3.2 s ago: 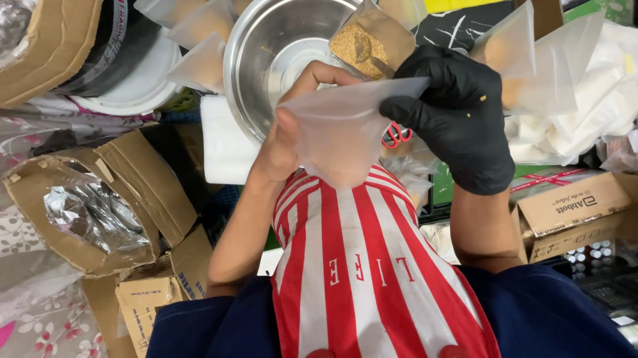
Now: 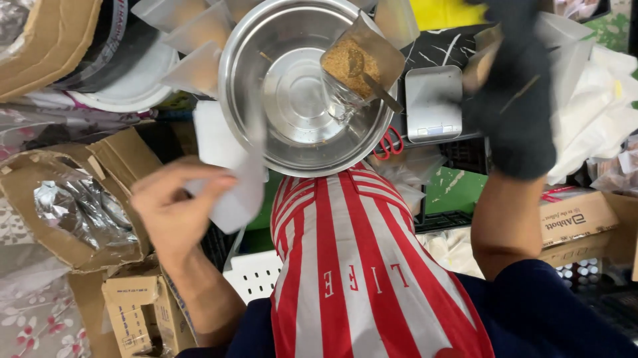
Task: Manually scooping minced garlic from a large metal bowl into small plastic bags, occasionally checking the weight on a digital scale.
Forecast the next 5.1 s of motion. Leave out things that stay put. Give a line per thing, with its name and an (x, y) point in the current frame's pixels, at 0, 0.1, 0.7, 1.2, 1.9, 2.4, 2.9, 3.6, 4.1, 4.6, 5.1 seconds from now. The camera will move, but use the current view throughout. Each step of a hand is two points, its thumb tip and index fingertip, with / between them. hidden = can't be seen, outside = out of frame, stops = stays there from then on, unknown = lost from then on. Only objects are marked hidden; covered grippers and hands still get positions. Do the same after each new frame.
translucent plastic zip pouch: (242, 179) (263, 201) (270, 125) (288, 118) (284, 96) (276, 72) (259, 61) (273, 52) (238, 33) (274, 70) (273, 85)
left hand: (228, 177)/(225, 176) (267, 198)/(260, 188) (211, 137)/(189, 131) (301, 150)/(313, 146) (314, 143)/(299, 157) (302, 148)/(306, 137) (291, 126)/(287, 124) (291, 101)/(282, 87) (273, 91)/(279, 61) (212, 55)/(185, 35) (205, 56)/(204, 60)
right hand: (385, 169)/(404, 35) (336, 206)/(317, 112) (332, 132)/(320, 101) (318, 115)/(302, 84) (324, 134)/(321, 143) (297, 140)/(308, 134) (292, 121)/(304, 125) (297, 63)/(318, 91) (294, 112)/(285, 72) (334, 83)/(333, 86) (320, 106)/(303, 115)

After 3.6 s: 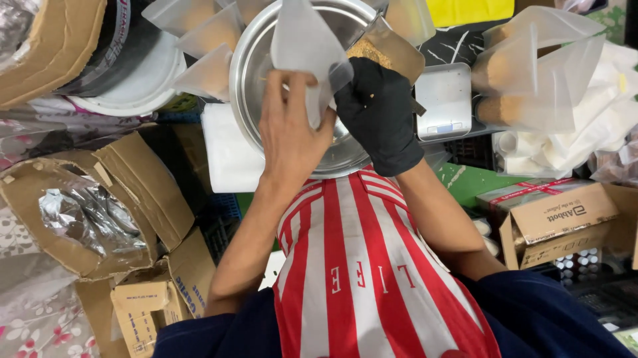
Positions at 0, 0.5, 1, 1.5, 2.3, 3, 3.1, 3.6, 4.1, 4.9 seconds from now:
translucent plastic zip pouch: (307, 55) (274, 36) (313, 74) (308, 89) (305, 85) (295, 188) (301, 192) (302, 131) (323, 120) (304, 77)
long metal spoon: (417, 106) (417, 106) (417, 106) (417, 106) (417, 106) (417, 106) (417, 106) (417, 106) (421, 85) (437, 78)
left hand: (321, 103)/(314, 90) (304, 94)/(321, 65) (255, 60)/(226, 40) (243, 60)/(241, 64) (251, 55)/(244, 72) (319, 209)/(341, 119) (326, 216)/(354, 132) (277, 127)/(314, 78) (293, 84)/(310, 71) (328, 107)/(296, 46)
right hand: (335, 66)/(353, 93) (329, 115)/(318, 74) (370, 85)/(366, 88) (354, 109)/(335, 118) (337, 97)/(327, 106) (324, 195)/(334, 186) (325, 207)/(333, 195) (413, 127)/(451, 63) (409, 78)/(405, 74) (464, 73)/(445, 72)

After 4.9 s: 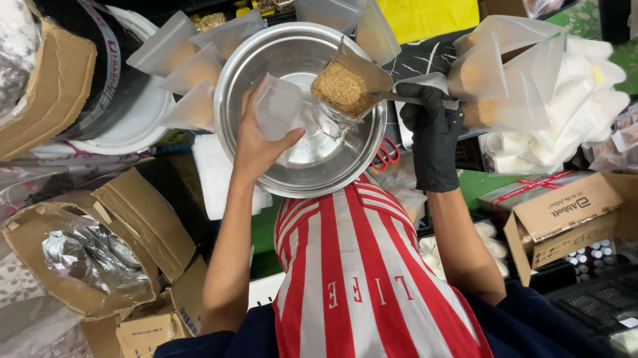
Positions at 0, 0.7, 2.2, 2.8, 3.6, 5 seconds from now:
translucent plastic zip pouch: (278, 107) (303, 109) (293, 120) (315, 110) (316, 120) (319, 111)
long metal spoon: (399, 97) (354, 116) (400, 95) (362, 131) (377, 97) (352, 133)
left hand: (304, 132)/(268, 81) (327, 141)/(290, 69) (311, 141)/(279, 91) (337, 138)/(298, 75) (338, 142)/(307, 91) (340, 137)/(309, 76)
right hand: (426, 90)/(410, 90) (388, 105)/(363, 105) (433, 91)/(414, 86) (408, 128)/(385, 147) (392, 87)/(372, 91) (374, 138)/(355, 128)

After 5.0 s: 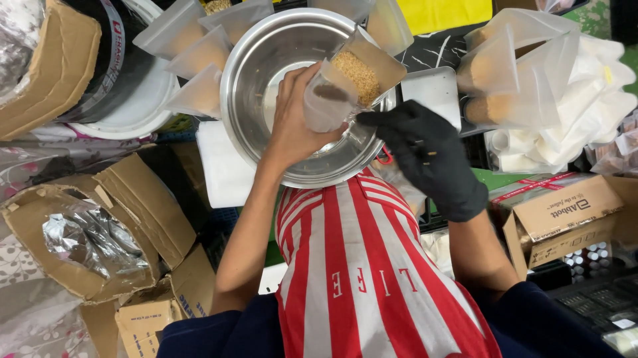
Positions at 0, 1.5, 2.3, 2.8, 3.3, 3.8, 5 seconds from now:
translucent plastic zip pouch: (328, 99) (319, 99) (323, 104) (322, 111) (311, 105) (319, 100) (318, 107)
long metal spoon: (369, 117) (426, 83) (389, 84) (404, 85) (423, 87) (354, 123) (414, 85)
left hand: (348, 127)/(319, 63) (332, 126)/(305, 66) (344, 126)/(314, 72) (337, 131)/(310, 79) (324, 128)/(296, 72) (337, 128)/(300, 67) (335, 132)/(305, 74)
right hand: (386, 127)/(367, 116) (479, 79)/(444, 82) (400, 83)/(386, 80) (441, 80)/(422, 82) (468, 84)/(443, 85) (377, 137)/(358, 134) (455, 80)/(434, 80)

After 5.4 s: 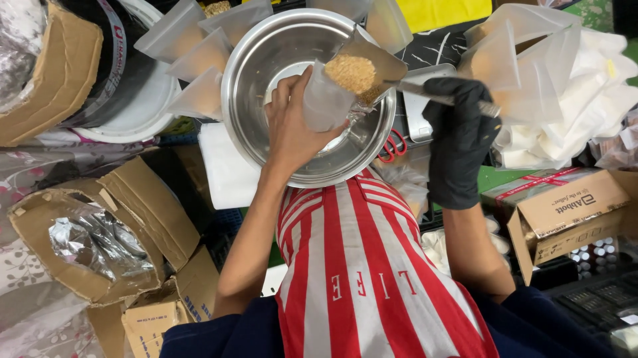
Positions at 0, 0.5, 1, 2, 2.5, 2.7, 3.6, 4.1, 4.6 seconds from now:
long metal spoon: (417, 91) (409, 82) (389, 75) (382, 108) (391, 77) (372, 85) (420, 89) (384, 117) (382, 82)
left hand: (347, 127)/(310, 68) (345, 120)/(309, 67) (344, 126)/(315, 78) (346, 124)/(308, 62) (348, 125)/(317, 68) (349, 128)/(321, 76) (337, 129)/(306, 71) (339, 121)/(304, 69) (342, 130)/(314, 82)
right hand: (466, 86)/(435, 90) (444, 96)/(412, 96) (419, 59)/(397, 67) (410, 124)/(389, 132) (409, 84)/(392, 79) (378, 75)/(368, 76) (470, 89)/(444, 90) (416, 144)/(394, 129) (395, 71)/(378, 75)

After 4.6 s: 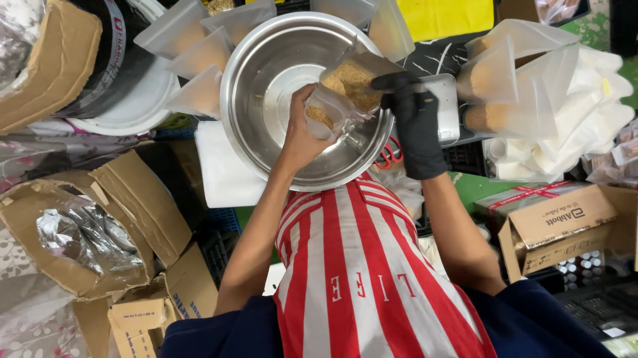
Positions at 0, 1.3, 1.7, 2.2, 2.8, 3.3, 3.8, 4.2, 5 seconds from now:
translucent plastic zip pouch: (327, 112) (319, 104) (324, 108) (320, 105) (322, 106) (335, 126) (444, 156) (472, 103) (458, 104)
long metal spoon: (384, 87) (401, 109) (387, 92) (415, 94) (404, 116) (414, 121) (557, 92) (611, 120) (612, 117)
left hand: (341, 133)/(315, 83) (336, 131)/(306, 72) (340, 131)/(310, 76) (340, 130)/(310, 73) (339, 131)/(308, 76) (347, 145)/(328, 89) (450, 175)/(459, 112) (478, 138)/(473, 67) (421, 145)/(419, 104)
right hand: (398, 77)/(380, 80) (420, 133)/(400, 134) (406, 85)/(391, 87) (457, 94)/(438, 95) (455, 129)/(425, 134) (430, 135)/(413, 121) (613, 124)/(592, 113) outside outside

